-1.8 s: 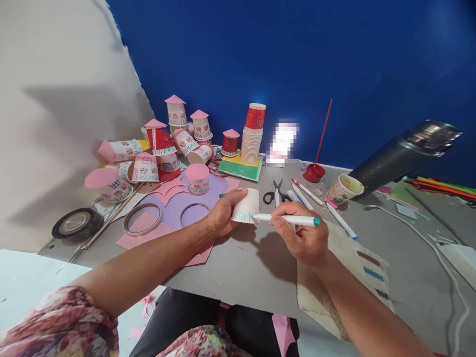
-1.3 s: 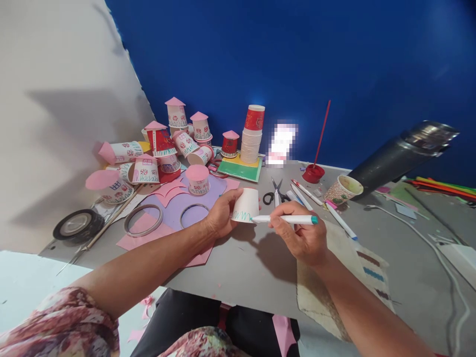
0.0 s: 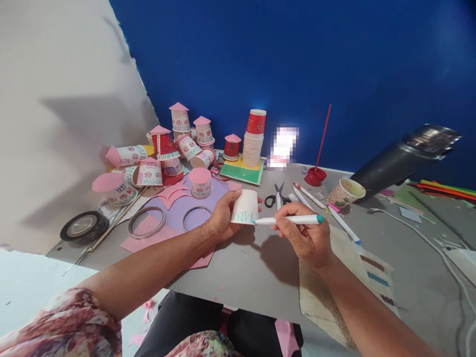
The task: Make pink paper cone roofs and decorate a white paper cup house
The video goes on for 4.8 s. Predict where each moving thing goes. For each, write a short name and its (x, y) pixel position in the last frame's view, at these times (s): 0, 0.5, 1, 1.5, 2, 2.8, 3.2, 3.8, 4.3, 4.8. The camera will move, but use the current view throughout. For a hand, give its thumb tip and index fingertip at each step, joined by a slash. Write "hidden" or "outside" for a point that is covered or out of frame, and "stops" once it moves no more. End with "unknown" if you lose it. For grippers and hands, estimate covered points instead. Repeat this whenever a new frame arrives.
left hand: (242, 192)/(255, 193) (245, 192)/(256, 194) (242, 193)/(256, 194) (246, 192)/(255, 195) (243, 192)/(257, 195) (243, 191)/(258, 195) (247, 194)/(257, 196) (248, 194)/(253, 194) (249, 194)/(254, 193) (252, 195)/(255, 200)

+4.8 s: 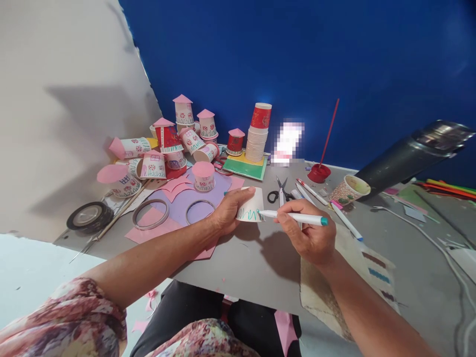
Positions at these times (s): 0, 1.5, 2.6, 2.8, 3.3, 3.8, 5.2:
white marker with teal end: (294, 217) (291, 218) (282, 219) (285, 219) (285, 222) (277, 223) (282, 223)
left hand: (256, 189)/(258, 195) (258, 187)/(250, 201) (256, 191)/(252, 189) (259, 189)/(254, 191) (262, 191)/(252, 193) unknown
right hand: (281, 213)/(279, 218) (278, 214)/(275, 218) (271, 217)/(269, 220) (275, 215)/(273, 223) (273, 218)/(273, 226) (266, 223)/(264, 222) (271, 222)/(269, 222)

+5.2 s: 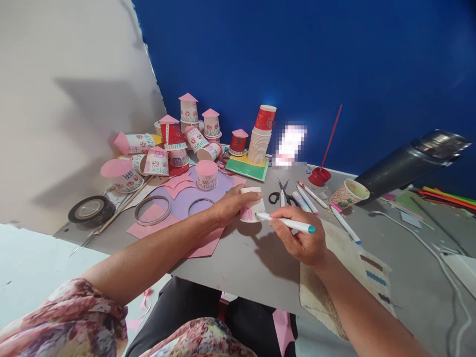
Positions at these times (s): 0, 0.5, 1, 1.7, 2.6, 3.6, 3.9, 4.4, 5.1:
white paper cup: (251, 205) (252, 206) (251, 201) (251, 187) (256, 189) (256, 189) (260, 191) stops
white marker with teal end: (286, 222) (288, 220) (298, 206) (272, 218) stops
long red paintbrush: (331, 139) (331, 139) (331, 139) (331, 139) (327, 136) (371, 134) (376, 154) (341, 178) (342, 180)
left hand: (263, 195)/(257, 195) (264, 196)/(256, 196) (261, 188)/(258, 195) (260, 190)/(254, 177) (263, 191)/(258, 180) (262, 190)/(257, 179) (264, 194)/(258, 176) (265, 210)/(263, 178) (267, 211)/(265, 179)
right hand: (275, 220)/(273, 221) (276, 218)/(273, 220) (286, 203)/(282, 203) (277, 214)/(263, 205) (321, 140)/(326, 140) (349, 138)/(348, 148) (368, 137)/(345, 152) (327, 170)/(319, 181) (318, 177)/(311, 184)

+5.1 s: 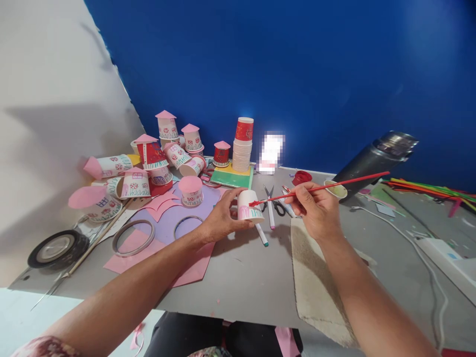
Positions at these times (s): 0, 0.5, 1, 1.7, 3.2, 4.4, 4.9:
long red paintbrush: (320, 188) (325, 187) (322, 188) (319, 188) (319, 187) (331, 188) (330, 189)
right hand: (298, 187)/(293, 193) (301, 185)/(297, 192) (299, 185)/(296, 192) (301, 185)/(297, 192) (301, 184)/(298, 191) (309, 189)/(301, 191) (304, 191)/(297, 194)

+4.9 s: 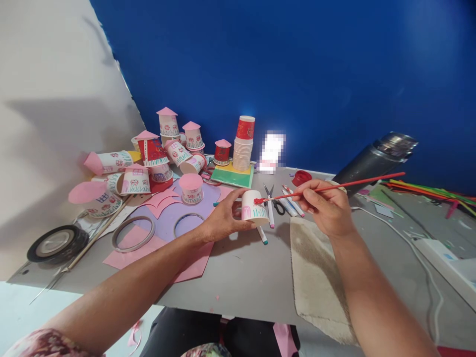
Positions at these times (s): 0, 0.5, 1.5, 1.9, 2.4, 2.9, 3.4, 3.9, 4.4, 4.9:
long red paintbrush: (330, 187) (336, 190) (337, 189) (339, 188) (343, 188) (341, 188) (351, 187) (347, 189) stops
right hand: (304, 189)/(298, 192) (302, 194)/(296, 195) (302, 193)/(296, 194) (304, 192)/(298, 194) (306, 192)/(301, 193) (308, 191)/(302, 193) (317, 185)/(311, 189) (311, 191)/(305, 195) stops

